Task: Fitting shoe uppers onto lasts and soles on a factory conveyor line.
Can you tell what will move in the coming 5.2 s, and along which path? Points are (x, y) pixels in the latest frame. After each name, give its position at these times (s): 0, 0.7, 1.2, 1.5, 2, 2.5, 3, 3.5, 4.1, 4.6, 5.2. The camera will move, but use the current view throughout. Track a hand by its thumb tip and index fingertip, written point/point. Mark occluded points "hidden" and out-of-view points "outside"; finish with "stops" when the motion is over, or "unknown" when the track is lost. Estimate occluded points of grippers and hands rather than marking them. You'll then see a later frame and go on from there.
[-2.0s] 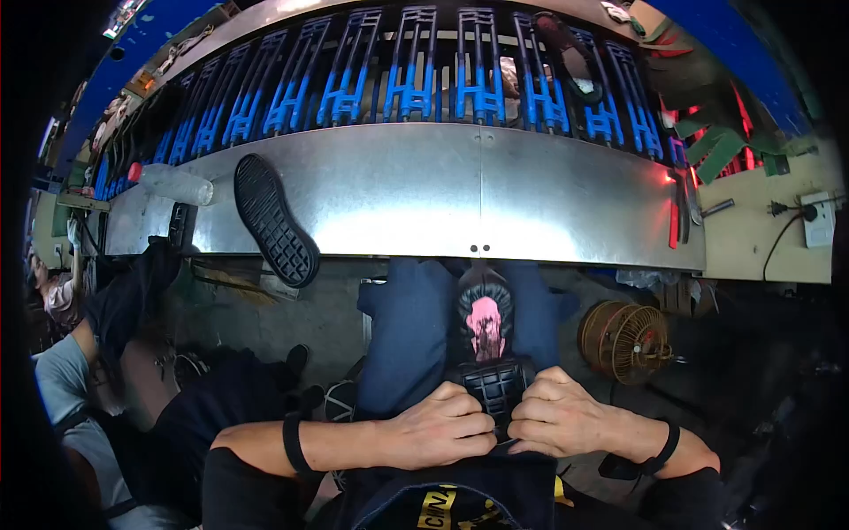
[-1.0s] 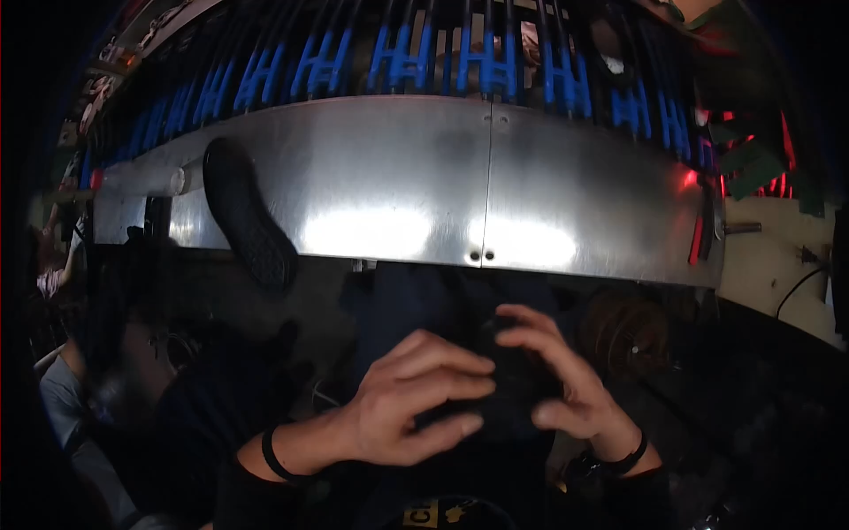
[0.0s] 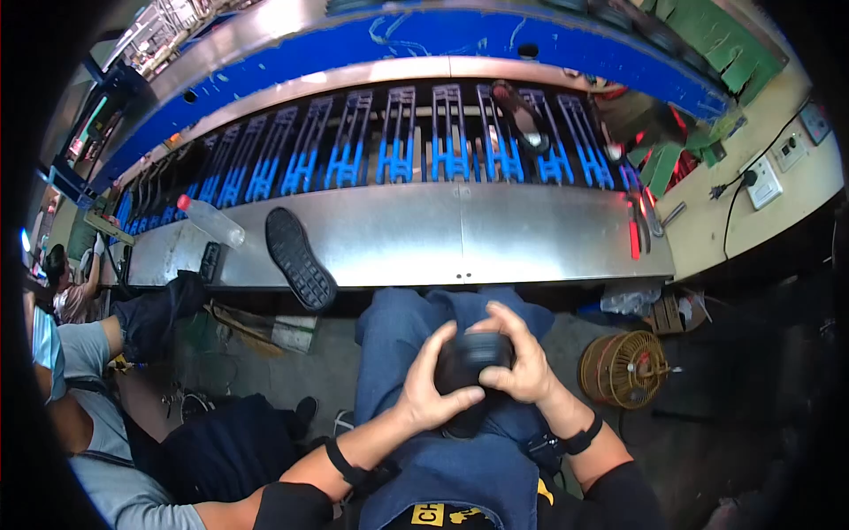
black shoe with sole on green last: (471, 374) (437, 325) (538, 333) (408, 162) hidden hidden hidden (305, 150) stops
black shoe upper on green last: (520, 115) (520, 115) (520, 115) (520, 115) (547, 157) (571, 212) (573, 207) (638, 305) (497, 382) (444, 427) (450, 437)
black rubber sole: hidden hidden outside outside outside outside outside (409, 349) (385, 356) (407, 360) (424, 388)
left hand: (482, 389)/(449, 318) (400, 305)/(433, 299) (502, 377)/(518, 317) (421, 187)/(398, 176) (396, 126)/(387, 85) (480, 6)/outside outside (463, 431)/(457, 423) (331, 290)/(391, 272) (362, 318)/(435, 316) (391, 377)/(457, 348)
right hand: (481, 380)/(495, 295) (503, 365)/(505, 323) (599, 310)/(564, 321) (555, 163)/(561, 162) (579, 207)/(567, 206) (552, 269)/(573, 245) (553, 269)/(571, 249) (578, 250)/(595, 219) (567, 370)/(506, 367) (502, 403)/(452, 384) (505, 408)/(455, 388)

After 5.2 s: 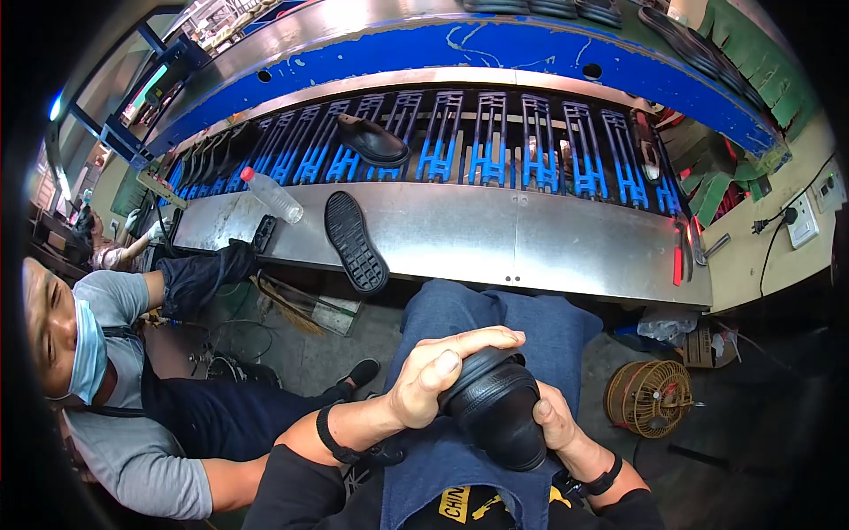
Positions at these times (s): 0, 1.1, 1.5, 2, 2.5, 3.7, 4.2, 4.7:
black shoe upper on green last: (501, 416) (531, 419) (584, 379) (590, 387) (591, 362) (498, 376) (536, 373) (536, 335)
black rubber sole: (475, 374) (495, 383) (539, 350) (559, 337) (579, 338) (509, 359) (503, 434) (530, 354)
left hand: (448, 359)/(509, 341) (493, 423)/(519, 356) (544, 401)/(531, 312) (535, 372)/(567, 309) (560, 396)/(548, 301) (467, 355)/(501, 328) (486, 298)/(517, 318) (530, 283)/(534, 295)
right hand: (542, 405)/(496, 383) (555, 413)/(506, 392) (590, 368)/(535, 357) (593, 356)/(539, 361) (609, 343)/(561, 324) (512, 386)/(532, 321) (524, 413)/(508, 386) (550, 282)/(542, 288)

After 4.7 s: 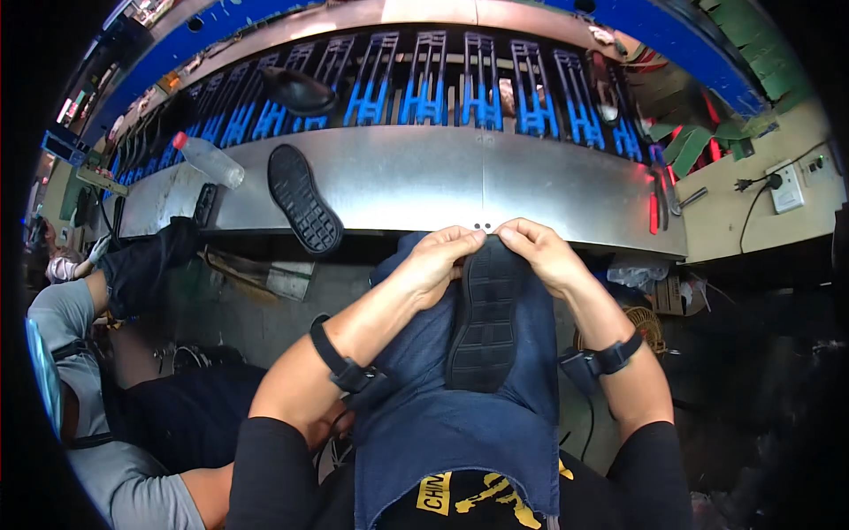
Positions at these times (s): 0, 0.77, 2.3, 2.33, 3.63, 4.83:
black shoe upper on green last: (483, 318) (493, 333) (465, 345) (466, 347) (523, 339) (321, 82)
black rubber sole: (484, 315) (492, 325) (469, 317) (471, 318) (529, 317) (323, 99)
black shoe upper on green last: (605, 86) (605, 86) (605, 86) (605, 86) (605, 86) (558, 163)
left hand: (480, 236)/(485, 249) (484, 302)/(479, 277) (466, 361)/(439, 281) (469, 367)/(443, 288) (496, 361)/(520, 305) outside
right hand: (502, 235)/(494, 240) (499, 301)/(507, 271) (475, 347)/(499, 248) (474, 349)/(498, 247) (586, 307)/(557, 312) (553, 222)/(579, 195)

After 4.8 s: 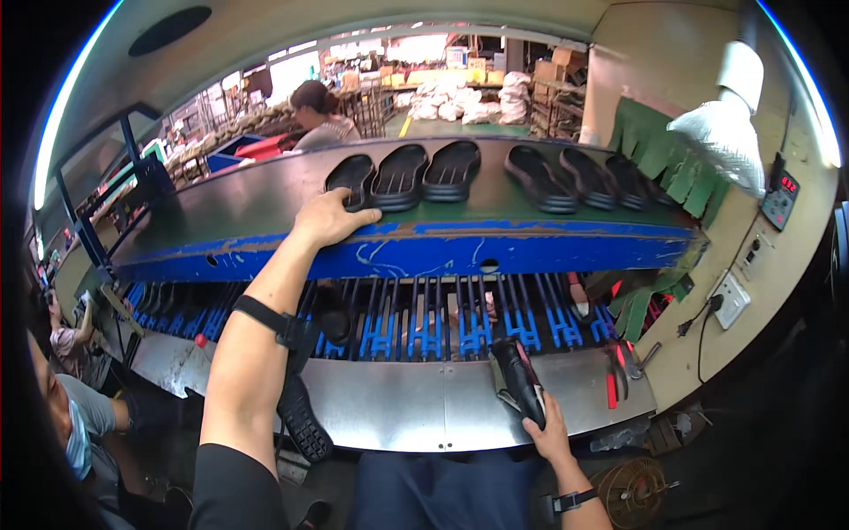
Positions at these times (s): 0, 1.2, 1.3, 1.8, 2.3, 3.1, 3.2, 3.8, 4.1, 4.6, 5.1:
black shoe upper on green last: (517, 380) outside outside outside outside outside outside outside outside outside outside
black rubber sole: (350, 180) (400, 504) (375, 514) (363, 527) outside outside outside outside (476, 516) (471, 520) (442, 504)
left hand: (372, 217)/(348, 200) (384, 450)/(390, 443) (346, 470)/(379, 454) (322, 480)/(378, 485) (365, 528)/(410, 522) outside outside outside/(434, 521) outside/(458, 499) outside/(465, 501) outside/(421, 480)
right hand: (525, 422)/(548, 393) (538, 493)/(503, 484) (535, 509)/(498, 508) (502, 518)/(455, 527) outside outside outside outside (519, 510)/(474, 503) (520, 514)/(469, 516) (514, 510)/(465, 499)

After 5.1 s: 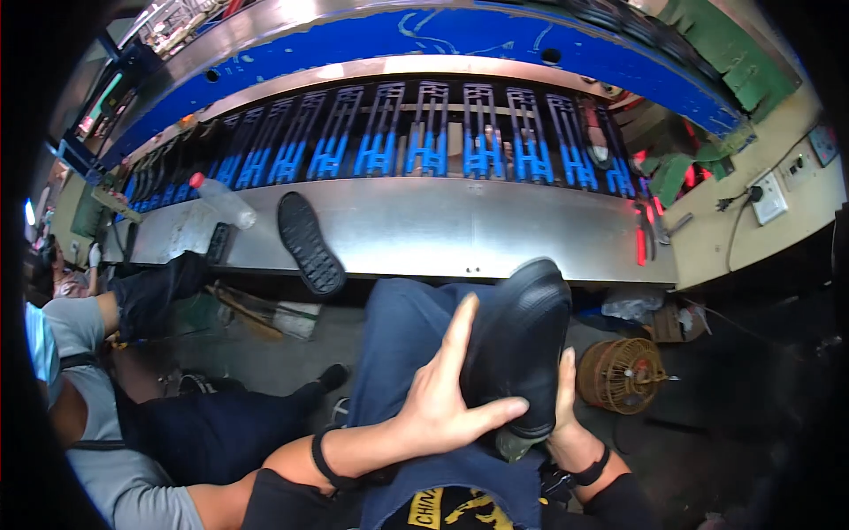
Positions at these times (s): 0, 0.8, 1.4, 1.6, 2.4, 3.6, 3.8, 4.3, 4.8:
black shoe upper on green last: (525, 358) (413, 387) (433, 365) (458, 339) (467, 342) (490, 335) (484, 367) (509, 404) (520, 394)
black rubber sole: (494, 331) (446, 352) (465, 350) (484, 327) (466, 400) (491, 347) (485, 385) (507, 480) (512, 420)
left hand: (520, 398)/(470, 298) (385, 354)/(451, 338) (412, 311)/(451, 315) (423, 291)/(444, 295) (458, 443)/(457, 438) (473, 361)/(483, 329) (469, 394)/(496, 324) (461, 521)/(565, 379) (521, 432)/(529, 375)
right hand: (566, 349)/(508, 333) (464, 354)/(446, 311) (484, 425)/(475, 377) (479, 410)/(456, 399) (487, 446)/(492, 437) (509, 361)/(494, 320) (511, 401)/(485, 367) (592, 474)/(572, 400) (567, 392)/(575, 381)

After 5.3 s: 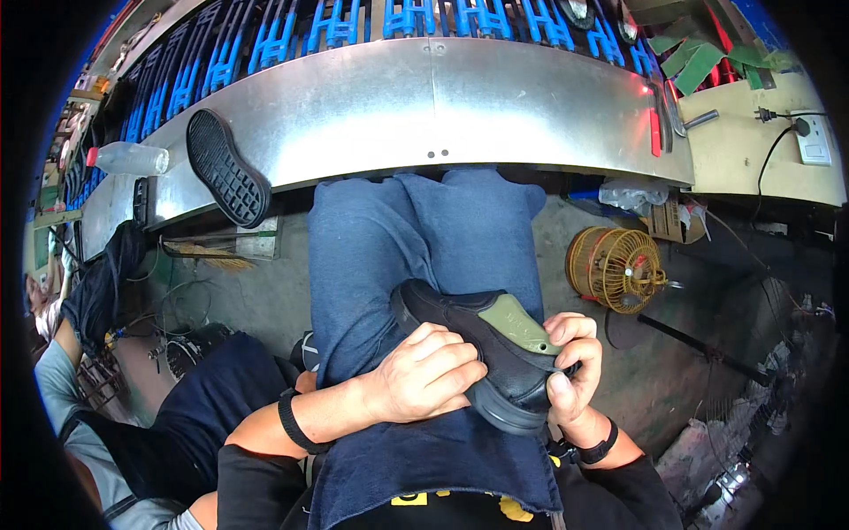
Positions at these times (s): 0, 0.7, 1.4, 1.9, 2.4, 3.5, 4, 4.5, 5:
black shoe upper on green last: (480, 344) (476, 355) (494, 340) (491, 344) (487, 347) (482, 358) (488, 372) (490, 346) (483, 321)
black rubber sole: (478, 395) (474, 402) (491, 380) (487, 388) (482, 398) (481, 415) (486, 434) (465, 360) (422, 344)
left hand: (462, 397)/(481, 366) (458, 392)/(478, 377) (474, 396)/(501, 368) (474, 388)/(494, 372) (462, 391)/(482, 384) (477, 422)/(481, 408) (483, 436)/(510, 396) (463, 386)/(435, 373) (465, 393)/(474, 340)
right hand: (551, 378)/(562, 359) (542, 378)/(551, 367) (549, 345)/(552, 338) (545, 344)/(547, 334) (539, 346)/(543, 340) (536, 361)/(529, 356) (551, 396)/(546, 393) (536, 364)/(535, 326) (551, 427)/(565, 319)

